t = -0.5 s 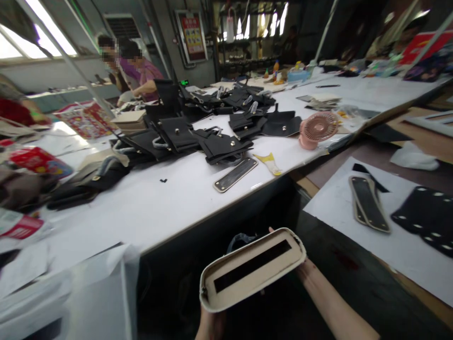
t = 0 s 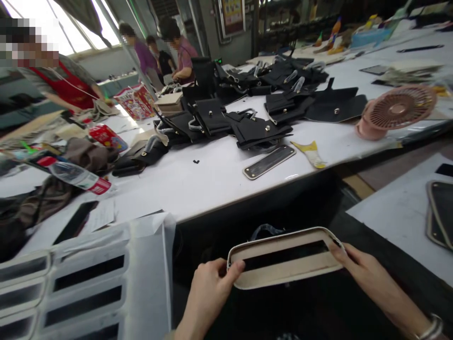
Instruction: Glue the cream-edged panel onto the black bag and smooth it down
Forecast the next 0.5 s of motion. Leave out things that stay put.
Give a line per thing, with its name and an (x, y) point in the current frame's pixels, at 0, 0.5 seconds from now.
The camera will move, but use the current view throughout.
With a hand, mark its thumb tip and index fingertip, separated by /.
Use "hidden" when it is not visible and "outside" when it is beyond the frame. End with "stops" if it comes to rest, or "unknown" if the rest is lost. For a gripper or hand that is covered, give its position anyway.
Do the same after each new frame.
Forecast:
left hand: (237, 258)/(229, 283) (232, 268)/(225, 292)

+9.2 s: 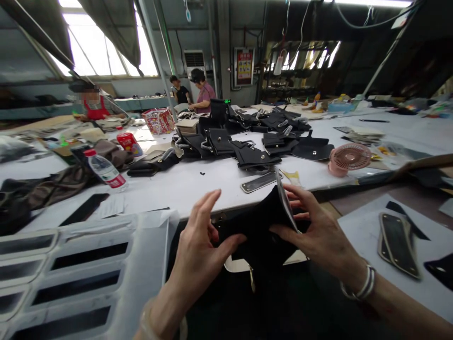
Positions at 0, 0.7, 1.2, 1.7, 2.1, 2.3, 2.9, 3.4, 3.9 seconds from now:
black bag with cream rim: (260, 264) (260, 264) (257, 261) (263, 274) (263, 274) (260, 277) (261, 281) (282, 269) (280, 271)
cream-edged black panel: (273, 219) (268, 216) (274, 236) (269, 247) (268, 244) (268, 245) (268, 246) (269, 241) (267, 241)
left hand: (238, 235)/(222, 199) (233, 237)/(231, 230) (223, 246)/(221, 237) (222, 249)/(236, 247) (222, 249)/(236, 244) (222, 250)/(235, 245) (220, 252)/(231, 245) (220, 253)/(231, 247) (223, 254)/(231, 248)
right hand: (274, 223)/(283, 185) (270, 231)/(269, 194) (269, 253)/(253, 220) (270, 270)/(250, 244) (255, 251)/(247, 243) (251, 252)/(244, 242) (249, 261)/(230, 259) (231, 255)/(226, 253) (234, 254)/(223, 248)

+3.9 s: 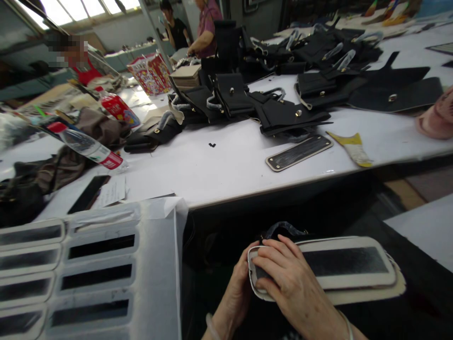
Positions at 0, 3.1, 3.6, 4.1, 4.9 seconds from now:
black bag with cream rim: (338, 300) (325, 287) (354, 294) (347, 287) (352, 296)
cream-edged black panel: (323, 263) (334, 263) (338, 267) (345, 264) (349, 272)
left hand: (247, 260)/(256, 247) (332, 269)/(362, 246) (353, 296)/(373, 264) (365, 283)/(378, 267) (379, 283)/(394, 281)
right hand: (265, 270)/(249, 265) (365, 242)/(351, 256) (335, 228)/(337, 243) (333, 228)/(334, 241) (371, 243)/(349, 240)

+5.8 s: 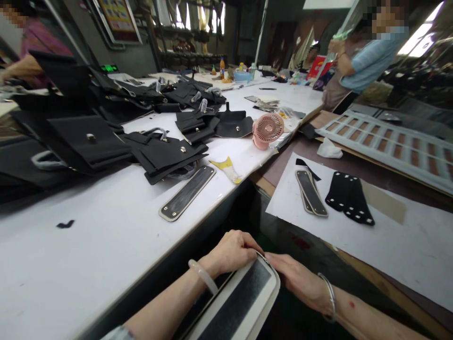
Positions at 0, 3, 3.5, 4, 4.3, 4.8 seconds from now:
black bag with cream rim: (244, 321) (248, 329) (256, 320) (252, 317) (247, 338) outside
cream-edged black panel: (236, 304) (233, 310) (239, 299) (232, 309) (227, 325) (231, 317)
left hand: (254, 255)/(266, 258) (236, 274)/(245, 268) (238, 281)/(244, 264) (252, 282)/(246, 263) (252, 291)/(245, 264) (148, 326)/(163, 310)

